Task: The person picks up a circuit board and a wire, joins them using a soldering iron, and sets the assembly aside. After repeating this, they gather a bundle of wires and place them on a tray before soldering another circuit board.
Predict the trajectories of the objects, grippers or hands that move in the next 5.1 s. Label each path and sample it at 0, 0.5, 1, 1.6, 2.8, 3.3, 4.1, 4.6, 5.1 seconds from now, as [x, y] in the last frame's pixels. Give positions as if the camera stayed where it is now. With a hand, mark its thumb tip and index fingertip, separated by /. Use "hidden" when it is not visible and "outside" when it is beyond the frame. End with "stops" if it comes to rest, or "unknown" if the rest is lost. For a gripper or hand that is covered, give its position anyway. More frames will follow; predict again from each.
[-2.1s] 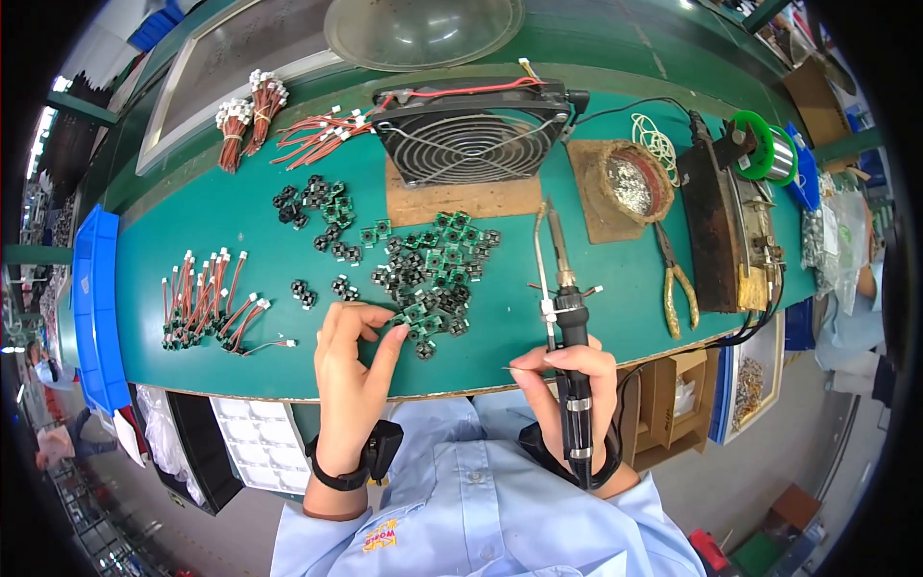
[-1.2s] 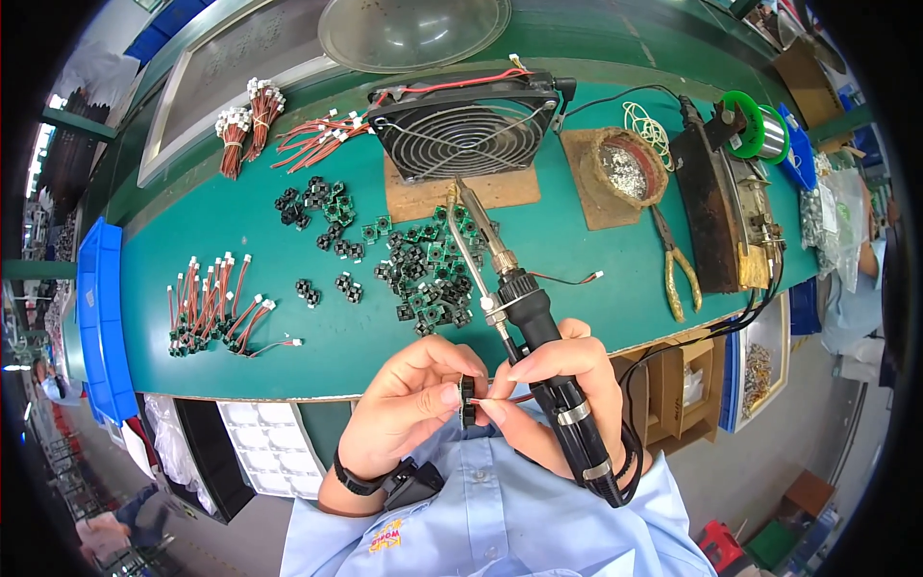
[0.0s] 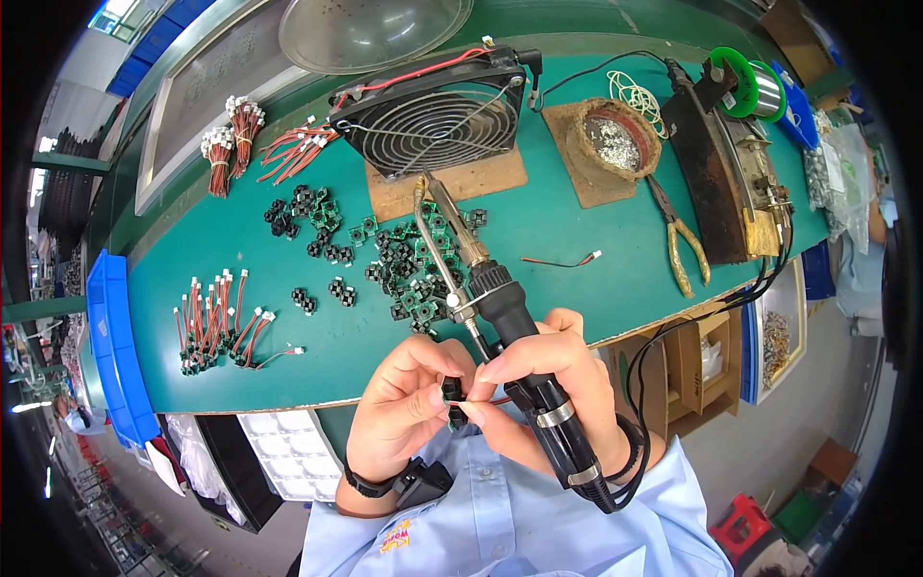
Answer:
black soldering iron: [515, 326] [514, 325] [514, 324] [516, 318] [579, 379] [558, 391] [556, 391] [558, 396] [563, 396]
small green circuit board: [454, 401] [454, 400] [454, 398] [455, 397] [445, 313] [437, 311] stops
red and black wire with white connector: [487, 402] [487, 401] [489, 400] [497, 395] [480, 273] stops
right hand: [474, 402]/[497, 371] [475, 401]/[494, 371] [479, 400]/[486, 369] [479, 398]/[499, 354] [562, 424]/[590, 375] [550, 434]/[561, 397] [547, 432]/[560, 395] [549, 436]/[559, 399] [555, 438]/[567, 400]

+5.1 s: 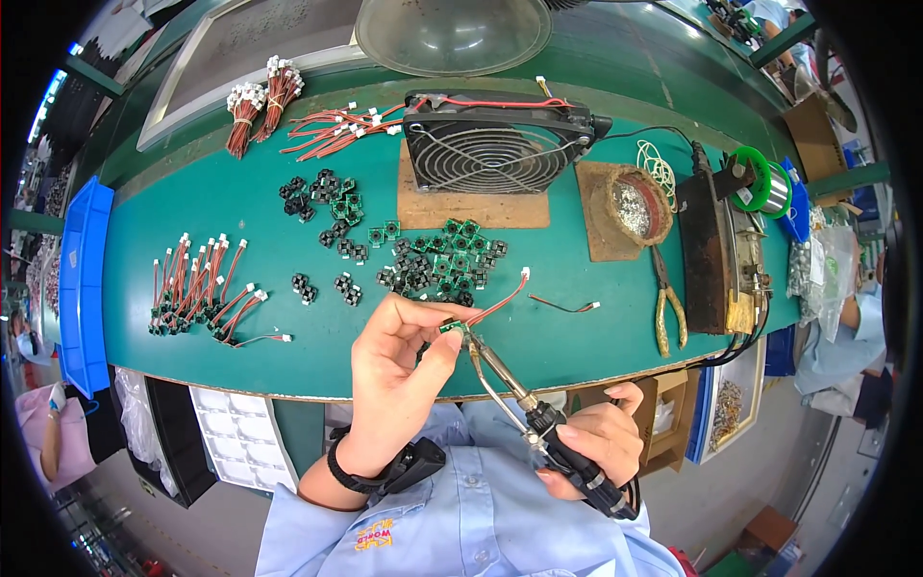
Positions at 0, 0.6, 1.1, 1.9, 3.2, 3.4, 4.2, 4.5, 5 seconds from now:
black soldering iron: [549, 427] [602, 312] [615, 331] [596, 343] [593, 342] [577, 340] [541, 350] stops
small green circuit board: [453, 330] [395, 334] [469, 378] [495, 401] [482, 395] [465, 385] [452, 393] stops
red and black wire with white connector: [502, 301] [443, 296] hidden hidden [523, 389] [511, 378] [480, 386] stops
red and black wire with white connector: [565, 309] [565, 309] [560, 361] [541, 397] [535, 405] [521, 404] [494, 424] stops
left hand: [455, 334]/[442, 327] [384, 330]/[373, 323] [468, 384]/[465, 361] [492, 406]/[497, 391] [478, 400]/[472, 369] [453, 385]/[462, 361] [435, 380]/[453, 375] [430, 379]/[466, 377] [430, 388]/[466, 384]
right hand: [534, 465]/[557, 430] [577, 319]/[596, 305] [554, 358]/[598, 341] [526, 403]/[557, 385] [523, 407]/[586, 362] [510, 412]/[568, 363] [476, 427]/[529, 387] stops

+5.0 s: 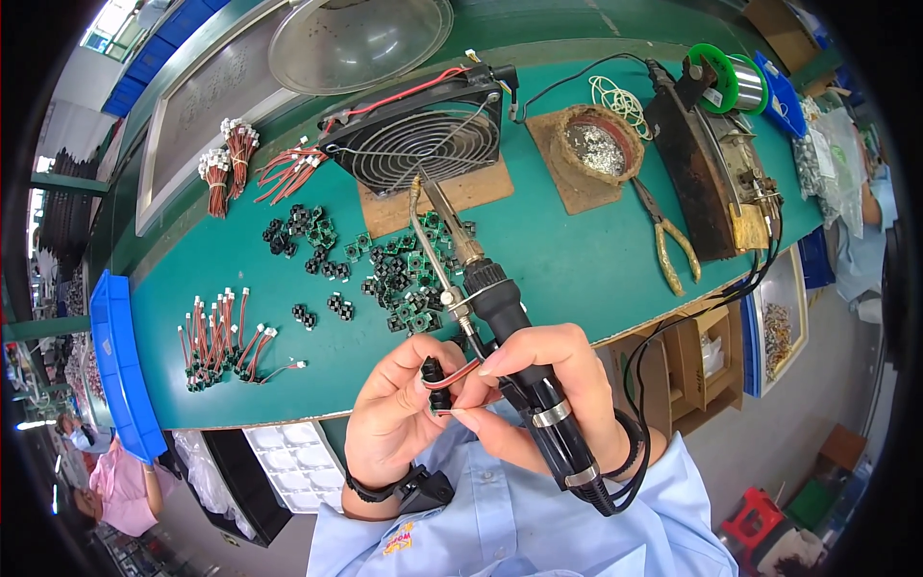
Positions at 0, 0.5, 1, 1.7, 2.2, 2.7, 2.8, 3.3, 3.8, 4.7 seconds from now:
black soldering iron: [509, 325] [509, 325] [509, 325] [508, 326] [507, 326] [509, 327] [509, 328] [522, 318] [613, 342] [531, 401]
small green circuit board: [436, 385] [436, 386] [433, 388] [435, 389] [434, 390] [435, 389] [434, 391] [441, 389] [388, 336] [394, 321]
red and black wire with white connector: [463, 374] [463, 374] [462, 375] [463, 377] [461, 379] [461, 379] [460, 380] [466, 372] [402, 291] [394, 279]
red and black wire with white connector: [475, 410] [476, 409] [476, 411] [478, 411] [480, 411] [479, 410] [478, 411] [488, 391] [455, 294] [440, 270]
left hand: [407, 382]/[450, 371] [405, 382]/[442, 369] [411, 386]/[436, 368] [414, 386]/[437, 367] [412, 388]/[432, 369] [416, 390]/[427, 364] [415, 391]/[425, 366] [432, 390]/[431, 370] [379, 335]/[379, 325] [385, 323]/[378, 320]

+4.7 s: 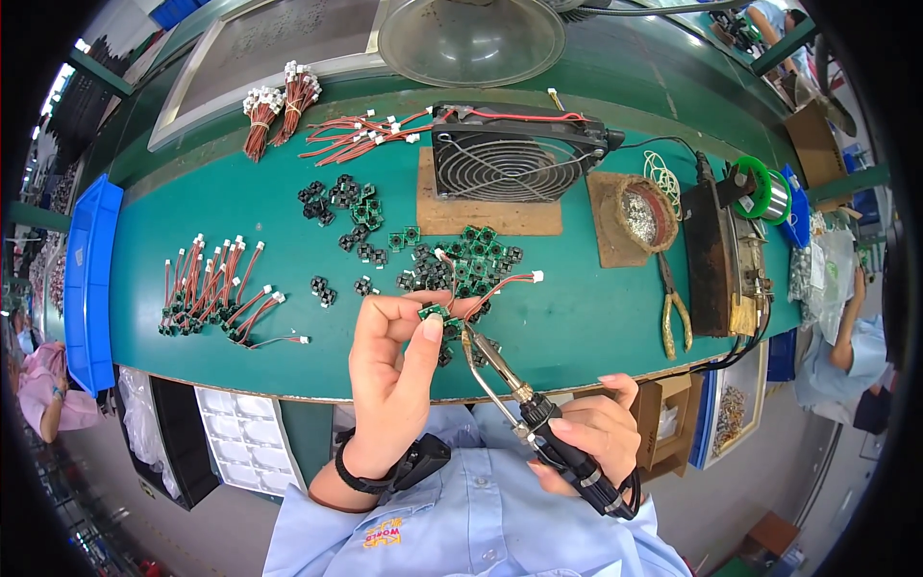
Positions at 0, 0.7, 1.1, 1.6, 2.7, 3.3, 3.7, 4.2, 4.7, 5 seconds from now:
black soldering iron: [545, 423] [547, 421] [548, 422] [548, 425] [643, 326] [650, 318] [654, 315] [643, 327] [644, 329] [675, 335]
small green circuit board: [441, 322] [443, 320] [442, 320] [440, 322] [452, 351] [217, 340] hidden hidden hidden hidden
red and black wire with white connector: [453, 281] [455, 280] [454, 280] [452, 281] [492, 329] [248, 311] hidden hidden hidden hidden
red and black wire with white connector: [500, 286] [501, 285] [502, 285] [505, 284] [542, 354] [261, 318] hidden hidden hidden hidden
bunch of wired circuit boards: [216, 294] [216, 294] [216, 294] [216, 294] [216, 294] [216, 294] [213, 299] [205, 278] stops
left hand: [433, 322]/[424, 317] [437, 322]/[431, 321] [436, 323]/[427, 320] [435, 324]/[426, 320] [429, 335]/[445, 336] [224, 339]/[204, 330] [274, 323]/[194, 248] [231, 300]/[171, 246] [233, 300]/[177, 249] [220, 290]/[190, 254]
right hand: [528, 459]/[551, 422] [530, 458]/[555, 420] [528, 459]/[554, 421] [531, 462]/[553, 429] [622, 333]/[647, 303] [631, 335]/[653, 308] [633, 336]/[655, 309] [629, 343]/[651, 317] [629, 348]/[648, 323] [645, 350]/[672, 330]

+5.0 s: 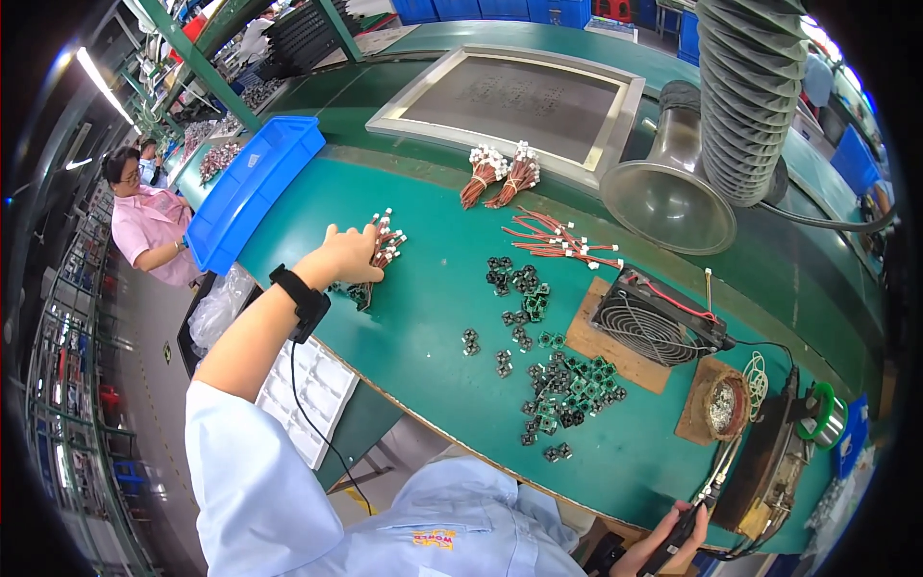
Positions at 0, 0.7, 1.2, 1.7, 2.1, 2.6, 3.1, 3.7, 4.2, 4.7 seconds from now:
black soldering iron: [697, 509] [700, 504] [704, 502] [696, 505] [696, 501] [672, 529] [654, 537] [625, 495] [646, 518] [663, 532]
bunch of wired circuit boards: [368, 260] [503, 90] [560, 110] stops
bundle of red wires with white connectors: [483, 173] [483, 173] [483, 173] [483, 173] [483, 173] [488, 175] [433, 238] [564, 455] [568, 476] [576, 487]
pale rubber band: [479, 180] [479, 180] [479, 180] [479, 180] [479, 180] [465, 208] [441, 256] [516, 414] [572, 534] [589, 534]
left hand: [377, 279]/[366, 234] [486, 108]/[496, 78] [491, 148]/[481, 135] [483, 98]/[489, 95] [462, 163]/[473, 164] [496, 180]/[478, 182] [436, 256]/[462, 235] [560, 500]/[592, 462] [565, 506]/[582, 486] [567, 486]/[574, 471]
right hand: [669, 510]/[697, 504] [673, 505]/[698, 505] [673, 501]/[691, 500] [671, 504]/[689, 505] [674, 506]/[696, 502] [646, 529]/[671, 526] [627, 532]/[646, 532] [579, 491]/[598, 505] [562, 532]/[621, 535] [581, 544]/[646, 545]

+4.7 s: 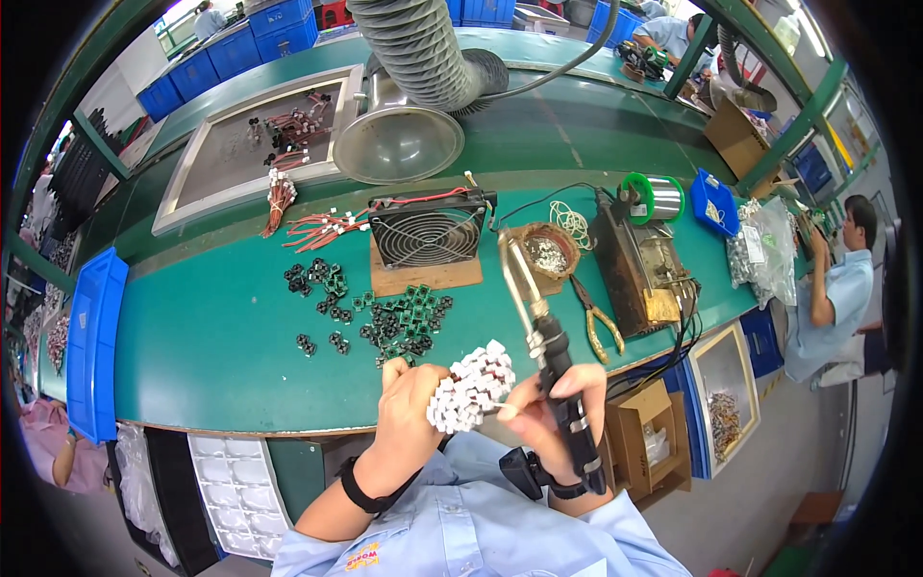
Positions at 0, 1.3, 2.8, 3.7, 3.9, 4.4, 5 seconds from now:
black soldering iron: [557, 361] [540, 350] [540, 380] [679, 330] [639, 329] [537, 351] [547, 342]
bundle of red wires with white connectors: [464, 392] [419, 339] [261, 323] [503, 325] [507, 319] [512, 322] [495, 322]
pale rubber band: [493, 410] [473, 368] [484, 403] hidden hidden hidden hidden
left hand: [460, 399]/[449, 380] [445, 358]/[451, 350] [281, 322]/[294, 348] [481, 351]/[475, 322] [487, 342]/[483, 311] [489, 359]/[485, 316] [425, 368]/[434, 319]
right hand: [500, 424]/[551, 380] [492, 378]/[528, 365] [507, 394]/[532, 392] [646, 327]/[667, 329] [608, 340]/[628, 338] [510, 370]/[527, 351] [520, 357]/[536, 343]

